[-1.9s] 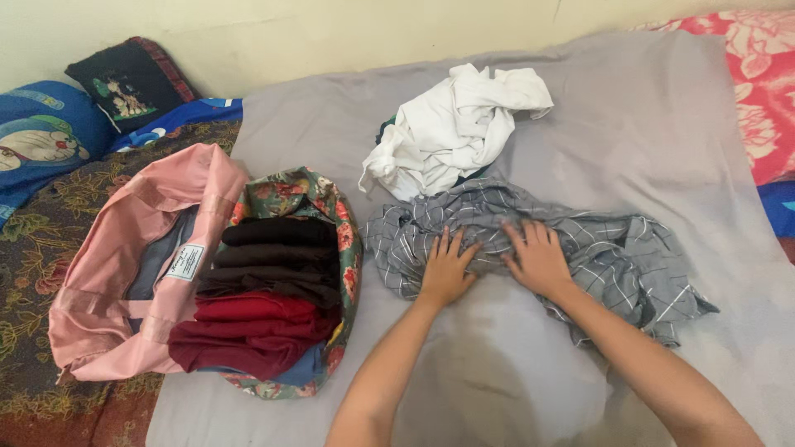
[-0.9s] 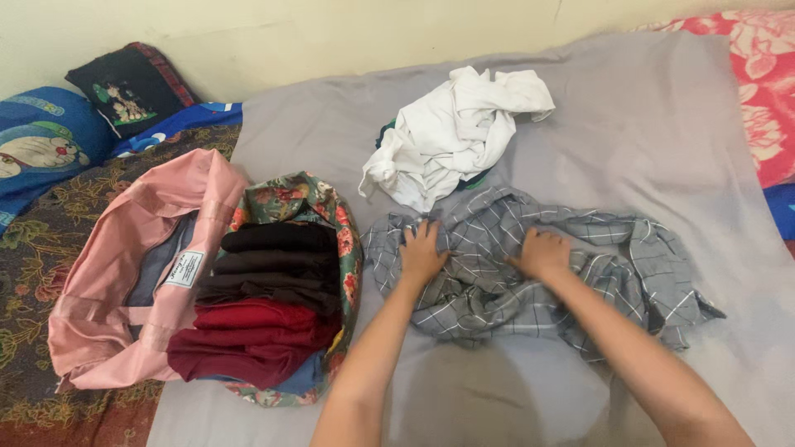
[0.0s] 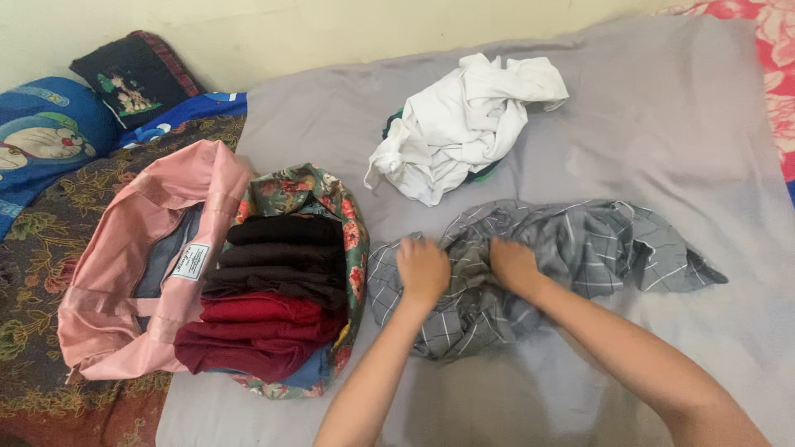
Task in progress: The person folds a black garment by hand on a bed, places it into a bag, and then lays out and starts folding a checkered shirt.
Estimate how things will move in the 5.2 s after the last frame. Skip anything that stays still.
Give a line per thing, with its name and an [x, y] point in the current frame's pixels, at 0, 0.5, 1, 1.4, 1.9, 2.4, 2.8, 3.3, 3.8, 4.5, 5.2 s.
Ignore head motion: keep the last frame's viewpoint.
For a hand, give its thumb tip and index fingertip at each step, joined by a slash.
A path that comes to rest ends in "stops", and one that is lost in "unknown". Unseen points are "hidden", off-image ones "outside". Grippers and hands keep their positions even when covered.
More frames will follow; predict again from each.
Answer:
gray checkered shirt: [528, 267] [513, 272] [497, 240] [500, 241] [503, 245] [498, 244] [516, 256] [503, 258] [512, 257] [551, 255] [566, 254]
left hand: [441, 252]/[430, 246] [448, 234]/[449, 220] [424, 192]/[405, 170] [499, 266]/[488, 234] [493, 265]/[481, 233] [490, 269]/[473, 245] [491, 270]/[481, 238] [526, 278]/[514, 239] [526, 282]/[515, 247] [529, 286]/[531, 247] [476, 251]/[470, 226]
right hand: [496, 258]/[501, 254] [554, 224]/[545, 198] [525, 177]/[526, 152] [511, 232]/[523, 200] [582, 229]/[586, 217] [556, 252]/[568, 233] [656, 307]/[673, 284] [577, 274]/[589, 254] [537, 261]/[554, 228] [654, 204]/[685, 179] [555, 269]/[562, 239]

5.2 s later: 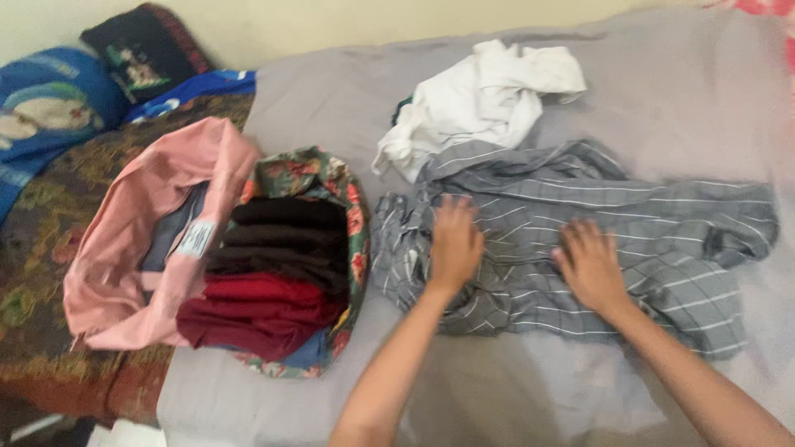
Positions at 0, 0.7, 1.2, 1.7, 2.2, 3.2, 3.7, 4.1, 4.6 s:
gray checkered shirt: [565, 238] [566, 240] [567, 240] [568, 244] [556, 246] [556, 246] [538, 238] [542, 241] [533, 244]
left hand: [476, 232]/[472, 206] [420, 236]/[409, 210] [413, 240]/[410, 228] [412, 235]/[409, 224] [428, 236]/[427, 224] [417, 234]/[432, 221] [441, 250]/[444, 210] [456, 293]/[470, 259] [448, 305]/[467, 286]
right hand: [554, 252]/[563, 224] [528, 303]/[493, 284] [541, 356]/[511, 325] [408, 301]/[412, 274] [402, 300]/[397, 281] [395, 354]/[393, 333] [430, 352]/[420, 332] [544, 364]/[521, 350] [656, 364]/[633, 349]

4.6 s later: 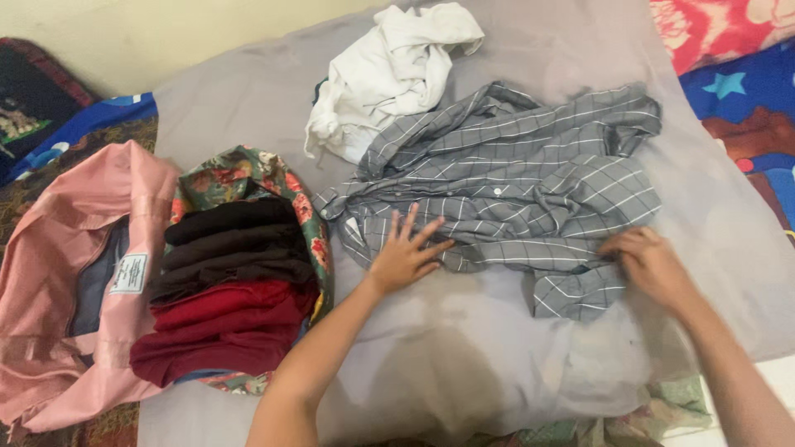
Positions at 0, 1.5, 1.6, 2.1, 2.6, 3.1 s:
left hand: [439, 266]/[451, 241] [512, 290]/[501, 236] [510, 292]/[502, 238] [501, 281]/[509, 256] [474, 281]/[465, 239] [439, 264]/[436, 258]
right hand: [625, 256]/[604, 250] [574, 210]/[587, 199] [607, 207]/[621, 204] [665, 238]/[680, 250] [549, 269]/[536, 234] [561, 261]/[560, 251]

